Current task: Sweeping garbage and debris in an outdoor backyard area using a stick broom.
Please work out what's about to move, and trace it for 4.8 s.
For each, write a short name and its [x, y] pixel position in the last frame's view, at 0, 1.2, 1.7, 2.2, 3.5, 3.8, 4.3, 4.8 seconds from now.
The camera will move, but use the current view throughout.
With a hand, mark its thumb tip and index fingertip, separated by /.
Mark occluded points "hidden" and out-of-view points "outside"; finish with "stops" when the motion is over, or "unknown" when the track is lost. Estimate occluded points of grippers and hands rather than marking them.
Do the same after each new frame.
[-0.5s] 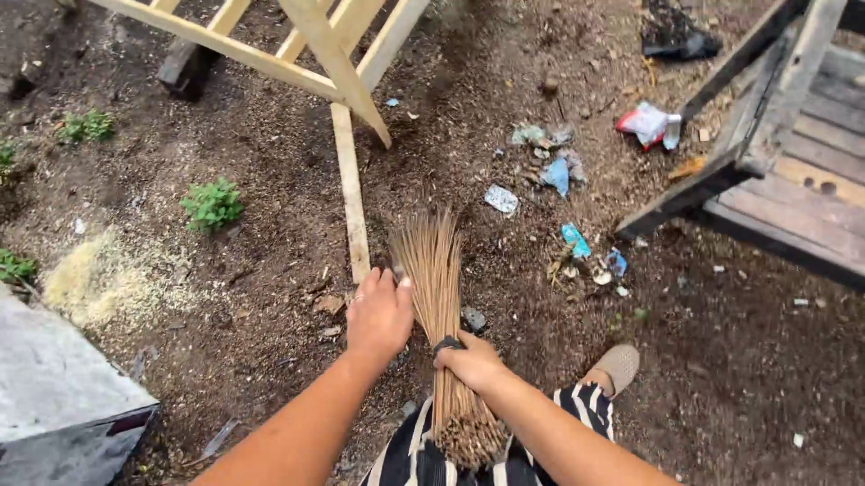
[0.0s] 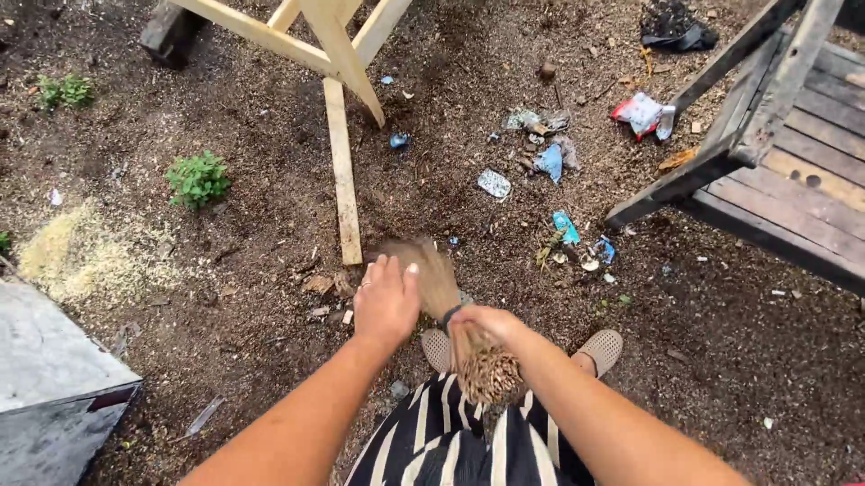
stick broom: [457, 317] [636, 283] [596, 215] [568, 200] [320, 38] [166, 94] [143, 45] [144, 51]
crumpled blue foil wrapper: [399, 139] [399, 139] [399, 139] [399, 139] [475, 47] [501, 77] stops
small blue wrapper: [605, 250] [528, 131] [373, 74] [303, 49] stops
left hand: [413, 268]/[394, 257] [565, 224]/[543, 206] [474, 215]/[453, 201] [513, 145]/[490, 141] [252, 31]/[246, 35] [155, 54]/[155, 65] [78, 9]/[78, 18] outside
right hand: [460, 324]/[456, 322] [662, 328]/[632, 330] [616, 229]/[592, 234] [585, 194]/[567, 218] [290, 38]/[310, 46] [161, 79]/[166, 100] [115, 48]/[135, 55] [130, 48]/[140, 60]

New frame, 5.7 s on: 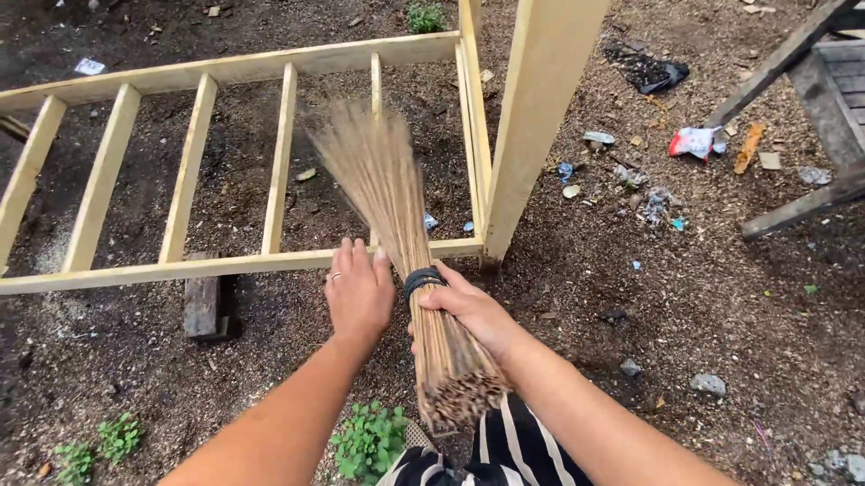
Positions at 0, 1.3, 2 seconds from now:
stick broom: [412, 263] [567, 400] [744, 328]
left hand: [379, 255]/[355, 242] [496, 301]/[475, 280] [683, 259]/[664, 231]
right hand: [427, 298]/[422, 264] [595, 410]/[580, 435] [758, 332]/[726, 342]

